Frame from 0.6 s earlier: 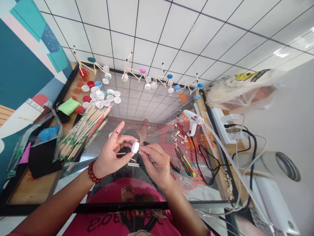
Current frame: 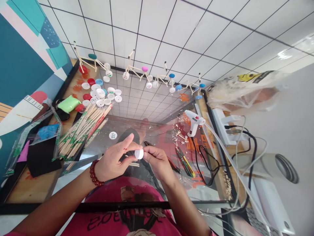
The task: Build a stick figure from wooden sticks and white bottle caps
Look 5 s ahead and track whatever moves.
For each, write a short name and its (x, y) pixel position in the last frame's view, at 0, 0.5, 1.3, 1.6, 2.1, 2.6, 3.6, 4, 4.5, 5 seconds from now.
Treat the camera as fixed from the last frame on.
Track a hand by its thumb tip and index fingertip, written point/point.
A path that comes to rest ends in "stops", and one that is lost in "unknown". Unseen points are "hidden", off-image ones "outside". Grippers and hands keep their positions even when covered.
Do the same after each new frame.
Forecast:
white bottle cap with hole: (139, 154) (137, 148) (135, 145) (137, 149) (138, 155) (136, 153) (105, 124) (134, 154) (131, 142) (129, 129)
short wooden stick: (142, 149) (143, 148) (137, 146) (141, 150) (141, 153) (141, 155) (134, 154) stops
left hand: (134, 155)/(134, 134) (136, 151)/(124, 121) (134, 149)/(126, 120) (136, 153)/(130, 124) (135, 157)/(137, 133) (136, 157)/(124, 120) (109, 133)/(83, 98) (133, 157)/(126, 119) (130, 144)/(118, 116) (127, 131)/(130, 109)
right hand: (141, 152)/(138, 157) (144, 151)/(142, 145) (147, 149)/(146, 144) (144, 151)/(141, 149) (143, 155)/(140, 158) (148, 157)/(142, 156) (140, 156)/(137, 154) (148, 156)/(147, 161) (188, 144)/(160, 138) (199, 172)/(196, 173)

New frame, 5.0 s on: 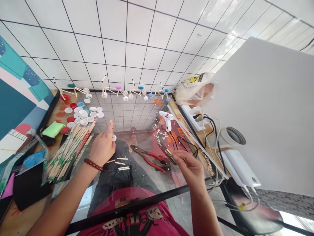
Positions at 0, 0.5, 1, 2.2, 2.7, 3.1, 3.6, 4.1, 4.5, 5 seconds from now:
white hot glue gun: (167, 119) (167, 119) (167, 119) (167, 119) (166, 117) (165, 116) (167, 118) (132, 148) stops
left hand: (113, 141)/(112, 121) (105, 148)/(100, 130) (98, 149)/(87, 131) (111, 150)/(118, 133) (119, 158)/(130, 142) (118, 157)/(127, 143) (115, 144)/(114, 127) (106, 139)/(103, 127) (111, 141)/(107, 128) (112, 141)/(108, 129)
right hand: (174, 157)/(173, 158) (139, 160)/(137, 163) (138, 161)/(136, 165) (165, 134)/(173, 127) (162, 121)/(167, 118) (160, 120)/(163, 118) (161, 122)/(162, 122) (130, 157)/(129, 155) stops

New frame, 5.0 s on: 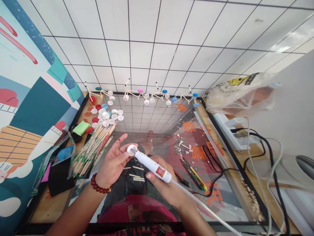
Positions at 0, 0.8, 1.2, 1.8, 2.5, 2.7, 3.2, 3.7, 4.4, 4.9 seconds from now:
white bottle cap with hole: (132, 150) (126, 149) (128, 151) (122, 148) (121, 145) (121, 146) (126, 149) (134, 156) (129, 152) (128, 149)
short wooden stick: (138, 168) (138, 168) (138, 168) (138, 168) (138, 168) (138, 168) (135, 156) (132, 155) (129, 151) (128, 149)
white hot glue gun: (153, 167) (153, 169) (150, 168) (175, 121) (165, 127) stops
left hand: (130, 150)/(127, 134) (128, 154)/(108, 131) (132, 157)/(121, 139) (126, 153)/(106, 127) (121, 146)/(115, 130) (119, 145)/(117, 134) (124, 148)/(123, 137) (134, 159)/(123, 133) (132, 155)/(118, 129) (130, 153)/(122, 130)
right hand: (147, 171)/(147, 170) (148, 176)/(147, 171) (145, 174)/(145, 170) (167, 127)/(168, 127) (167, 145)/(171, 135) (150, 165)/(149, 162) (142, 161)/(138, 162) (140, 159)/(135, 159) (145, 171)/(142, 171) (146, 171)/(144, 172)

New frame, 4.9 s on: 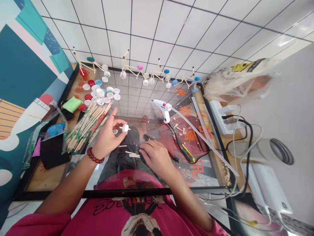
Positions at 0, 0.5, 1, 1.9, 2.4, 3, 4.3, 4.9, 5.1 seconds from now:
white bottle cap with hole: (125, 128) (103, 113) (116, 122) (103, 115) (119, 122) (113, 119) (118, 126) (123, 128) (126, 129)
short wooden stick: (125, 128) (102, 114) (113, 122) hidden hidden hidden hidden hidden hidden
white bottle cap with printed code: (113, 131) (113, 131) (134, 128) (123, 115) stops
white bottle cap: (117, 97) (117, 97) (117, 97) (115, 97) (130, 114) (123, 107) stops
white bottle cap: (116, 91) (116, 91) (116, 91) (116, 91) (116, 91) (116, 91) (130, 123) (123, 101) hidden
left hand: (127, 132)/(119, 109) (107, 117)/(82, 94) (120, 126)/(97, 100) (108, 118)/(77, 98) (121, 125)/(104, 104) (116, 122)/(93, 102) (121, 130)/(96, 105) (123, 130)/(107, 109) (127, 132)/(112, 112)
right hand: (141, 150)/(140, 150) (120, 137)/(120, 134) (133, 131)/(132, 124) (118, 99)/(114, 99) (130, 113)/(132, 115) (118, 100)/(118, 91) (132, 126)/(128, 121) (120, 103)/(121, 98) (112, 96)/(108, 93)

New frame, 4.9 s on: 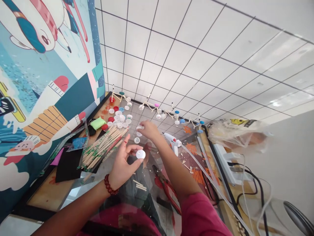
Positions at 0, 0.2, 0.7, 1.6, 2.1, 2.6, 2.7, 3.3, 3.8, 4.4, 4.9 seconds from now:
white bottle cap with hole: (141, 154) (142, 156) (136, 150) (140, 155) (135, 150) (138, 154) (140, 157) (137, 153) (135, 150) (133, 148) (130, 145)
short wooden stick: hidden hidden hidden (138, 155) (134, 150) (137, 154) (140, 158) (136, 153) (134, 151) (133, 148) (129, 145)
white bottle cap: (129, 121) (129, 121) hidden hidden (128, 114) (138, 129) hidden hidden hidden hidden hidden
white bottle cap with hole: hidden hidden hidden hidden hidden hidden hidden hidden (128, 119) (143, 135) (141, 134)
left hand: (141, 156)/(130, 133) (143, 159)/(132, 136) (138, 152)/(126, 132) (140, 159)/(129, 138) (136, 153)/(125, 135) (139, 157)/(128, 138) (141, 160)/(131, 140) (137, 156)/(127, 137) (136, 154)/(125, 135) (134, 152)/(120, 132) (132, 149)/(119, 131)
right hand: (137, 129)/(138, 125) (131, 121)/(129, 118) (127, 122)/(127, 114) (130, 126)/(129, 122) (129, 115)/(129, 116) (138, 135)/(138, 128) (137, 135)/(136, 129) (123, 122)/(120, 125) (129, 118)/(129, 120) (140, 139)/(141, 133) (143, 135)/(138, 135)

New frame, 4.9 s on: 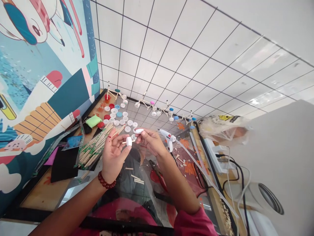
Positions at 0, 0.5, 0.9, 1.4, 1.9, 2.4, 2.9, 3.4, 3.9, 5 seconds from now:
white bottle cap with hole: (129, 141) (130, 143) (126, 139) (131, 144) (137, 151) (135, 150) (133, 153) hidden hidden hidden
white hot glue gun: (168, 138) (168, 138) (168, 138) (168, 138) (168, 138) (168, 138) (168, 138) (168, 138) (168, 138) (158, 161)
white bottle cap with hole: (139, 130) (130, 124) hidden hidden hidden hidden hidden hidden hidden hidden
white bottle cap with hole: hidden hidden (114, 111) (137, 123) (151, 152) (147, 150) (144, 139) (147, 141) (140, 150) (135, 144)
left hand: (130, 145)/(117, 128) (131, 146)/(118, 130) (127, 143)/(113, 127) (132, 147)/(119, 131) (136, 154)/(132, 135) (133, 154)/(133, 135) (141, 157)/(134, 134) (138, 152)/(130, 133) (141, 154)/(131, 133) (134, 145)/(128, 133)
right hand: (141, 132)/(136, 131) (127, 128)/(126, 124) (116, 115)/(113, 116) (138, 126)/(136, 118) (150, 155)/(148, 149) (152, 154)/(147, 151) (145, 153)/(145, 140) (147, 144)/(144, 139) (144, 157)/(146, 151) (155, 169)/(154, 159)

